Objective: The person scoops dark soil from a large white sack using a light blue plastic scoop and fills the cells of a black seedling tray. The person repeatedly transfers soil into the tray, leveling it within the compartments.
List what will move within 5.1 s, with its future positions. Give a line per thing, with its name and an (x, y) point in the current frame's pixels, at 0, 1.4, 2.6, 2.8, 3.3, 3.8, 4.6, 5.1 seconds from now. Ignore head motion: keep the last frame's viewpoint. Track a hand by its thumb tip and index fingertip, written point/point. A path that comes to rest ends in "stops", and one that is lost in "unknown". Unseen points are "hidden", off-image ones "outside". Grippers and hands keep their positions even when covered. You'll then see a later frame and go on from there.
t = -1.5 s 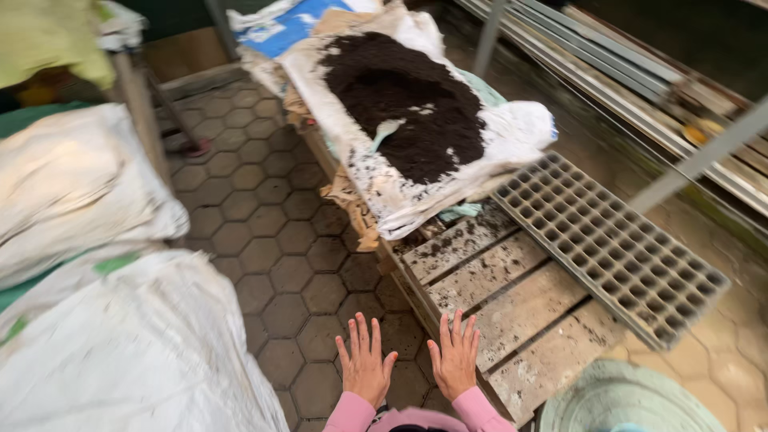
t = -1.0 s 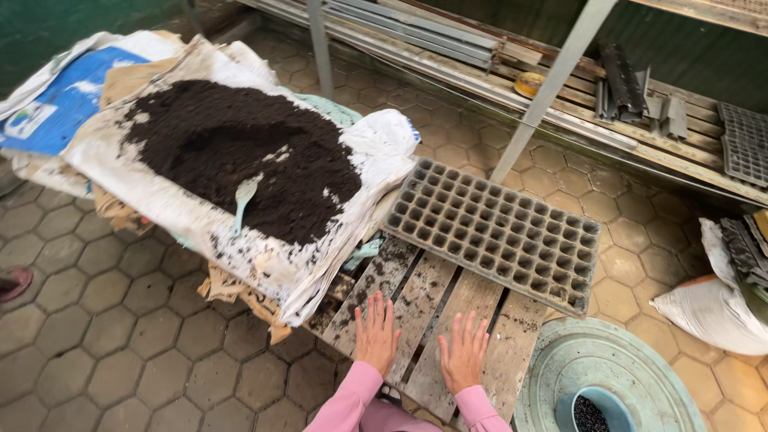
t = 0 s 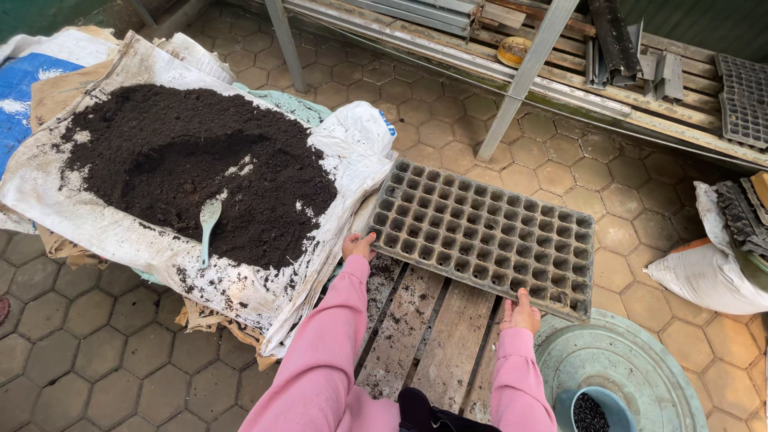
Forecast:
black seedling tray with small cells: (482, 236) (398, 336) (400, 337) (399, 338) (369, 316) (344, 284) (309, 257) (321, 262)
light blue plastic scoop: (209, 224) (209, 224) (209, 224) (209, 224) (209, 224) (209, 224) (206, 198) (266, 218)
left hand: (376, 231)/(360, 231) (302, 357)/(306, 349) (319, 327)/(321, 308) (321, 328)/(323, 309) (287, 302)/(290, 284) (280, 280)/(283, 268) (278, 273)/(281, 270) (286, 282)/(289, 279)
right hand: (525, 285)/(527, 297) (457, 407)/(463, 411) (442, 411)/(444, 417) (444, 409)/(445, 411) (415, 392)/(418, 394) (382, 351)/(388, 357) (208, 222)/(220, 224) (253, 244)/(266, 242)

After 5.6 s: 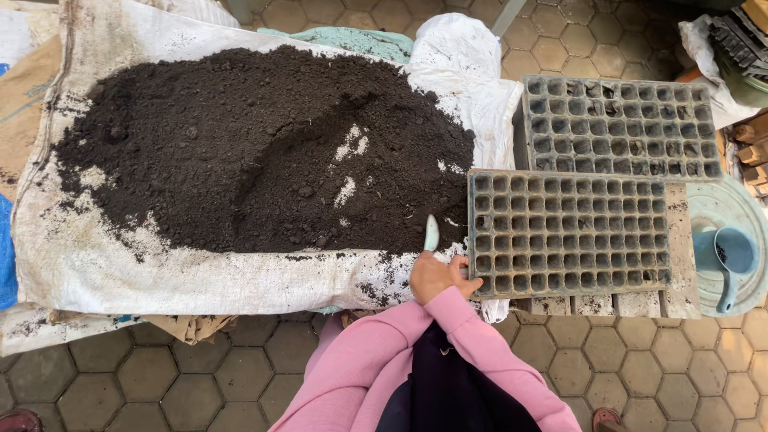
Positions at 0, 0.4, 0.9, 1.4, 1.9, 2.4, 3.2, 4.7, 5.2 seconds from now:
light blue plastic scoop: (431, 235) (420, 189) (449, 233) (427, 229) (437, 226) (507, 206) (505, 203) (419, 229) (427, 230)
left hand: (484, 279)/(472, 263) (481, 279)/(471, 262) (481, 281)/(472, 264) (477, 274)/(467, 263) (472, 286)/(458, 273) (467, 287)/(458, 276) (471, 287)/(466, 283) (470, 297)/(461, 279) (471, 294)/(461, 278)
right hand: (424, 267)/(429, 265) (423, 216)/(428, 218) (477, 243)/(472, 238) (447, 240)/(440, 234) (465, 240)/(456, 234) (545, 231)/(534, 222) (536, 233)/(533, 223) (444, 237)/(437, 233) (451, 241)/(442, 234)

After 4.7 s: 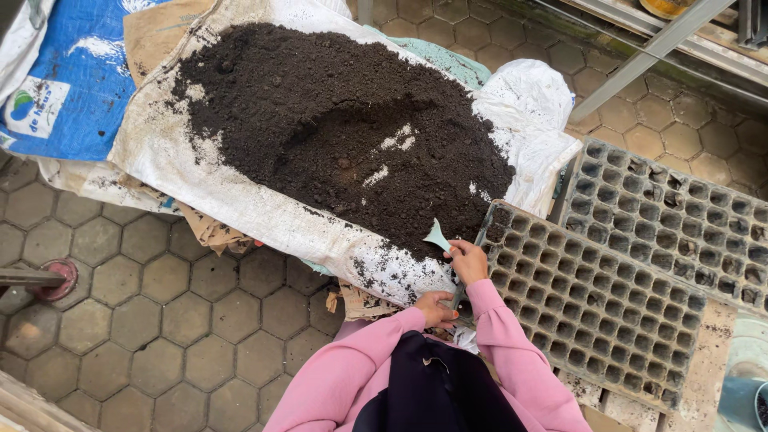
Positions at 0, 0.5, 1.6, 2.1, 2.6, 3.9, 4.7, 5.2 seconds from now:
light blue plastic scoop: (438, 238) (445, 240) (565, 261) (569, 251) (547, 253) (451, 191) (435, 237) (517, 252)
right hand: (453, 247)/(450, 242) (459, 253)/(454, 245) (572, 290)/(575, 281) (575, 290)/(577, 277) (560, 292)/(562, 280) (467, 220)/(464, 211) (449, 252)/(444, 245) (532, 280)/(528, 270)

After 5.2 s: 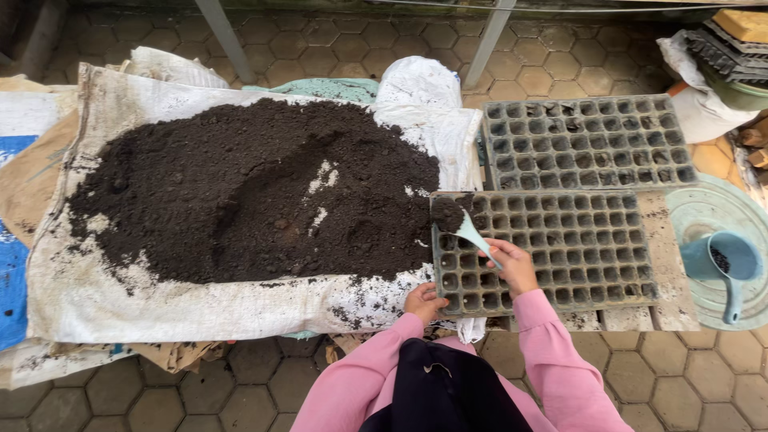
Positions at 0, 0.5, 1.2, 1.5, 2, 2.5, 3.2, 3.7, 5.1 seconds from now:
light blue plastic scoop: (469, 232) (523, 224) (532, 221) (526, 218) (500, 233) (521, 240) (519, 224) (532, 229) (395, 248)
left hand: (446, 303)/(441, 284) (447, 302)/(442, 286) (449, 302)/(444, 285) (452, 305)/(446, 290) (457, 308)/(450, 294) (456, 308)/(451, 295) (457, 307)/(452, 295) (456, 306)/(452, 295) (441, 317)/(439, 301)
right hand: (493, 250)/(486, 243) (542, 243)/(540, 235) (556, 249)/(554, 239) (546, 245)/(546, 236) (529, 271)/(523, 258) (556, 274)/(547, 260) (543, 253)/(539, 240) (560, 259)/(560, 249) (414, 260)/(406, 253)

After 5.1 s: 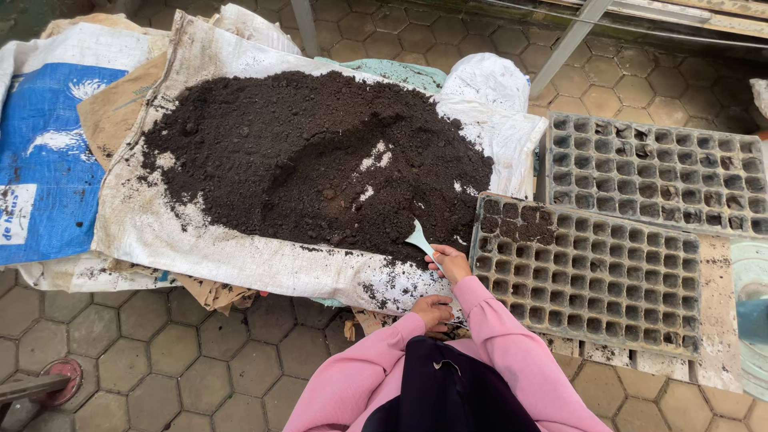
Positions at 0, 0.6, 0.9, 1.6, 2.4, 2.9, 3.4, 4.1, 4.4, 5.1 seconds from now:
light blue plastic scoop: (419, 239) (510, 255) (520, 263) (530, 263) (513, 251) (412, 195) (413, 223) (558, 268) (557, 271) (543, 258)
left hand: (451, 316)/(452, 300) (458, 303)/(456, 295) (459, 303)/(458, 297) (459, 303)/(457, 296) (462, 307)/(460, 296) (466, 316)/(464, 301) (464, 317)/(466, 298) (463, 309)/(462, 300) stops
right hand: (435, 254)/(430, 246) (530, 286)/(526, 273) (539, 293)/(536, 279) (550, 295)/(549, 282) (539, 285)/(538, 271) (445, 221)/(435, 212) (433, 239)/(428, 231) (574, 302)/(574, 288) (576, 307)/(576, 293) (572, 301)/(567, 286)

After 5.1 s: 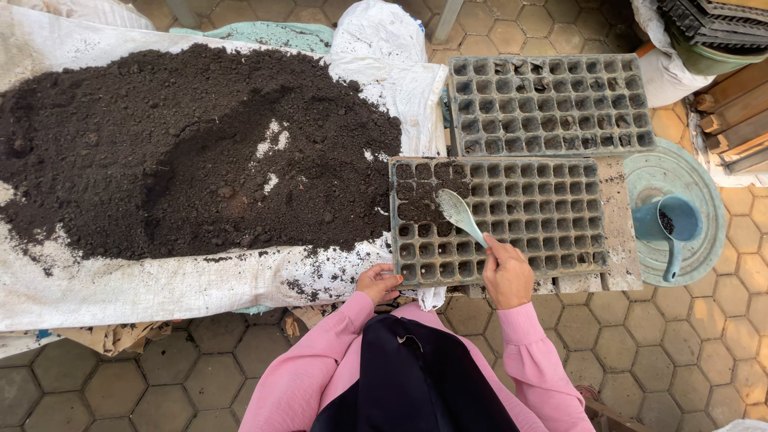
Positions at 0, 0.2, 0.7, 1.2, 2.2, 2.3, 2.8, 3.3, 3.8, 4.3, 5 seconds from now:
light blue plastic scoop: (460, 215) (438, 218) (442, 209) (471, 200) (450, 220) (468, 219) (461, 215) (374, 219) (373, 228) (459, 225) (489, 226)
right hand: (491, 251)/(485, 237) (473, 247)/(467, 233) (472, 237)/(469, 226) (493, 229)/(495, 219) (482, 248)/(480, 235) (495, 250)/(494, 238) (484, 243)/(485, 231) (401, 234)/(395, 224) (397, 238)/(391, 232) (480, 256)/(478, 244) (506, 265)/(508, 250)

